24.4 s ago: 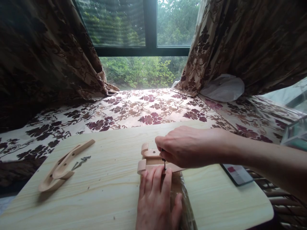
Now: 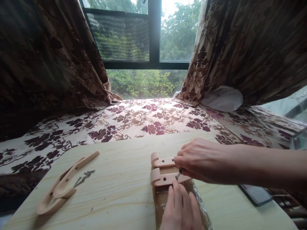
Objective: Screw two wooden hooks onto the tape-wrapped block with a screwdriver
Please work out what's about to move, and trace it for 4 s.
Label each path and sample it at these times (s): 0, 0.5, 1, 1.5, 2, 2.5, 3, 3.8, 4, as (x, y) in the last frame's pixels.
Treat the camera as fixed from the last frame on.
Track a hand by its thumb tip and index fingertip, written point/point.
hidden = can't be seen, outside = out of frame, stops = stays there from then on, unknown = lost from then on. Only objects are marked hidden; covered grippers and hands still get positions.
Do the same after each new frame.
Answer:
left hand: (197, 211)/(191, 195) (197, 219)/(187, 192) (187, 211)/(179, 186) (187, 212)/(179, 187) (186, 211)/(180, 187) (187, 212)/(180, 187) (187, 211)/(181, 186) (188, 213)/(181, 187) (189, 213)/(180, 188)
right hand: (184, 168)/(187, 172) (187, 168)/(188, 174) (190, 168)/(187, 169) (190, 173)/(189, 177) (184, 167)/(182, 171) (186, 165)/(184, 170) (189, 167)/(185, 169) (181, 166)/(182, 169) (184, 168)/(184, 167)

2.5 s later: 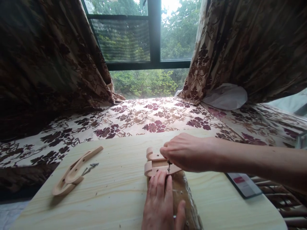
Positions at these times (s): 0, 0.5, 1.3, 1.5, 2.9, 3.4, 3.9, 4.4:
left hand: (176, 199)/(171, 178) (177, 198)/(171, 177) (177, 200)/(171, 178) (178, 200)/(171, 178) (165, 190)/(170, 178) (159, 192)/(168, 180) (171, 195)/(169, 179) (181, 202)/(169, 179)
right hand: (174, 158)/(172, 162) (176, 159)/(174, 161) (169, 159)/(171, 161) (172, 160)/(172, 160) (170, 160)/(176, 165) (171, 162)/(175, 167) (168, 163)/(173, 166) (169, 160)/(173, 161)

